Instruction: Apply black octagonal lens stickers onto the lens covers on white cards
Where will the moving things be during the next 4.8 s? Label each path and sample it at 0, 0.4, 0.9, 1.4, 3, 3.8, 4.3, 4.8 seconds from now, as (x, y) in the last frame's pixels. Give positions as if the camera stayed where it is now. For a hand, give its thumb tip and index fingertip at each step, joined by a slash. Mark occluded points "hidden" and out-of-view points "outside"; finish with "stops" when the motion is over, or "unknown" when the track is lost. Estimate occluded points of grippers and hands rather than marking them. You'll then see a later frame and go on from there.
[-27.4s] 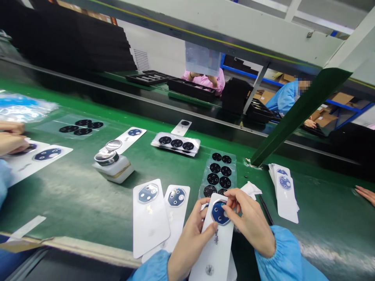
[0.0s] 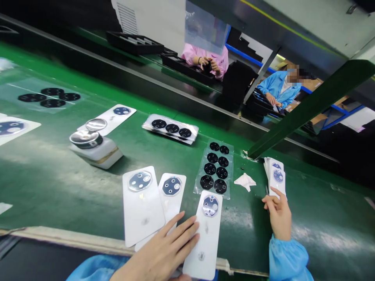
white card with blue lens cover: (204, 234) (204, 234) (204, 234) (204, 234) (204, 234) (206, 231) (204, 219) (204, 219)
white card with blue lens cover: (143, 205) (143, 205) (143, 205) (131, 208) (134, 212) stops
white card with blue lens cover: (169, 207) (169, 207) (169, 207) (169, 207) (174, 216) (172, 220) stops
black tweezers: (268, 195) (254, 197) (249, 204) hidden (256, 207) (256, 207) (256, 207) hidden
white card with blue lens cover: (278, 185) (278, 185) (278, 185) (278, 185) (275, 184) (254, 223) (240, 244) (238, 242)
left hand: (184, 269)/(204, 237) outside/(200, 239) (188, 261)/(194, 235) (122, 232)/(143, 208) (175, 254)/(194, 252) (195, 259)/(208, 248) outside/(237, 247) (237, 277)/(231, 243)
right hand: (267, 196)/(267, 191) (241, 199)/(242, 195) (238, 201)/(235, 203) (229, 220)/(228, 203) (275, 185)/(279, 182) (253, 237)/(260, 219) (253, 190)/(250, 185) (249, 188)/(241, 187)

